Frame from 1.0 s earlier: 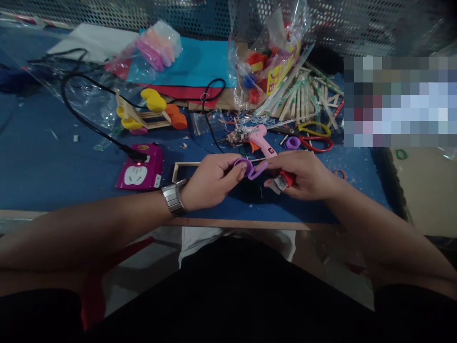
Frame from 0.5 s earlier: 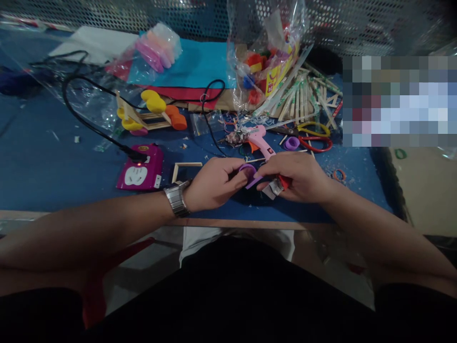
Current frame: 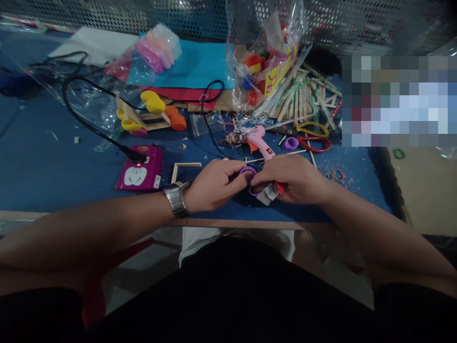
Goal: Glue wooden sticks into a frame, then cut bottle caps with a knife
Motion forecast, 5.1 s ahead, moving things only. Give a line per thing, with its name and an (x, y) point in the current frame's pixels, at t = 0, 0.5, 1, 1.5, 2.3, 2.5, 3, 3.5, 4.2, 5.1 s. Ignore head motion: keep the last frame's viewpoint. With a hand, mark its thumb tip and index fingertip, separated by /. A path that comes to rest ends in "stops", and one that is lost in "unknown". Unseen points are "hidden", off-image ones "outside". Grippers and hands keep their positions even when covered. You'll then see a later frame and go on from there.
red utility knife: (276, 191) (275, 193) (280, 197) (281, 197) (291, 149) (297, 136) (294, 131) (299, 126) (323, 137) (311, 159)
purple bottle cap: (248, 175) (248, 179) (249, 181) (239, 163) (238, 164) (237, 161) (243, 172) (242, 175) hidden hidden
left hand: (253, 173)/(240, 187) (262, 183)/(240, 190) (263, 185)/(237, 192) (239, 156)/(229, 175) (240, 158)/(239, 152) (243, 157)/(241, 154) (242, 168)/(241, 166) (243, 173)/(245, 169) (231, 163)/(243, 166) (251, 180)/(251, 167)
right hand: (262, 185)/(253, 188) (267, 185)/(254, 191) (268, 186)/(261, 198) (270, 188)/(262, 199) (272, 148)/(266, 151) (276, 140)/(273, 144) (275, 141)/(275, 145) (277, 134)/(280, 144) (293, 138)/(280, 143) (279, 180)/(268, 184)

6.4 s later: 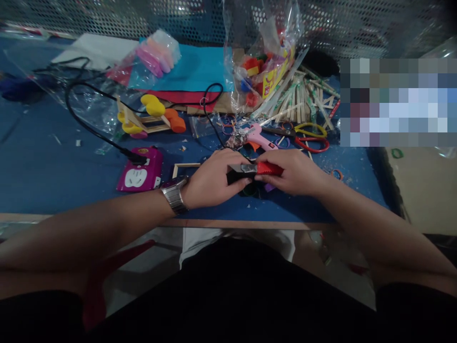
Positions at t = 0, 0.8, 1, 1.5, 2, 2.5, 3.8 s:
red utility knife: (261, 169) (273, 175) (269, 176) (265, 176) (264, 172) (262, 173) (264, 169)
purple bottle cap: (269, 186) (261, 179) (258, 177) (252, 171) (244, 166) (236, 166) (233, 162)
left hand: (249, 179)/(250, 172) (263, 203)/(254, 180) (262, 197)/(255, 182) (252, 180)/(249, 172) (247, 158)/(248, 160) (239, 150)/(247, 165) (258, 189)/(246, 162)
right hand: (255, 179)/(255, 169) (257, 190)/(261, 176) (254, 190)/(259, 177) (255, 186)/(247, 173) (255, 191)/(248, 165) (257, 186)/(252, 171) (259, 179)/(257, 167)

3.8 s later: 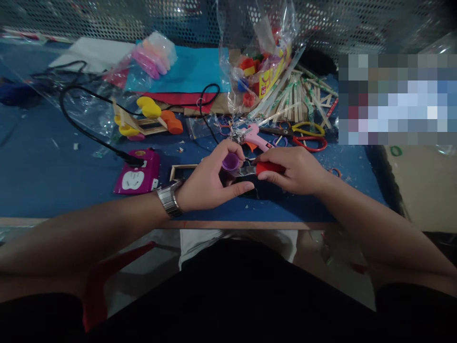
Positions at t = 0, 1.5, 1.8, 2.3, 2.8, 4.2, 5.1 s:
left hand: (255, 189)/(243, 162) (247, 179)/(243, 168) (244, 175)/(241, 168) (247, 177)/(240, 168) (246, 174)/(239, 167) (248, 181)/(240, 173) (246, 182)/(240, 175)
right hand: (257, 179)/(255, 167) (255, 182)/(253, 170) (255, 182)/(254, 169) (256, 181)/(255, 170) (256, 180)/(256, 169) (255, 185)/(255, 176) (257, 186)/(257, 176)

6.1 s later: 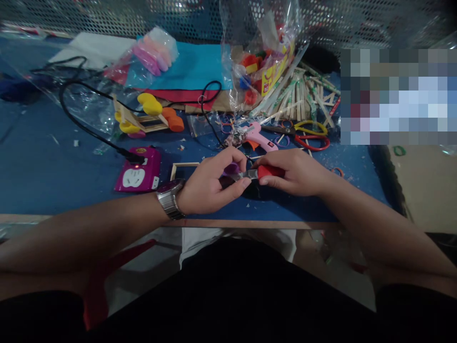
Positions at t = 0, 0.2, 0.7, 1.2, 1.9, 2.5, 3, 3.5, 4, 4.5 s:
red utility knife: (262, 172) (262, 171) (262, 172) (262, 172) (261, 173) (265, 169) stops
purple bottle cap: (231, 170) (232, 170) (232, 170) (232, 170) (231, 172) (224, 165) (218, 156) (227, 160) (236, 165) (235, 164)
left hand: (247, 179)/(243, 173) (247, 181)/(243, 173) (248, 181)/(243, 173) (249, 182)/(243, 173) (250, 183)/(242, 173) (246, 176)/(238, 167) (234, 158)/(232, 155) (248, 175)/(240, 159) (251, 184)/(251, 161) (248, 180)/(248, 162)
right hand: (258, 184)/(256, 173) (257, 184)/(258, 174) (258, 185)/(257, 174) (258, 185)/(258, 175) (258, 186)/(257, 175) (260, 181)/(262, 174) (261, 174)/(262, 168) (261, 176)/(263, 169) stops

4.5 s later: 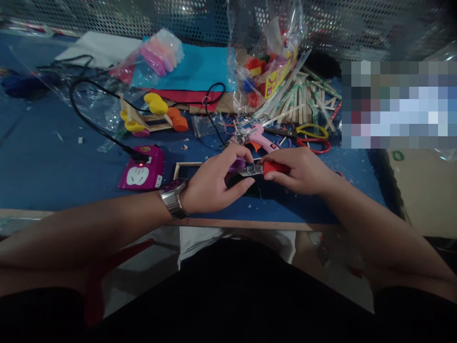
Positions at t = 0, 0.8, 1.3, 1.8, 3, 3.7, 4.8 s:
purple bottle cap: (238, 165) (236, 164) (238, 167) (238, 169) (239, 171) (230, 170) (232, 173)
left hand: (250, 181)/(251, 163) (250, 179)/(249, 163) (253, 181)/(247, 169) (251, 182)/(248, 171) (246, 180)/(249, 171) (247, 182)/(241, 175) (246, 187)/(241, 180)

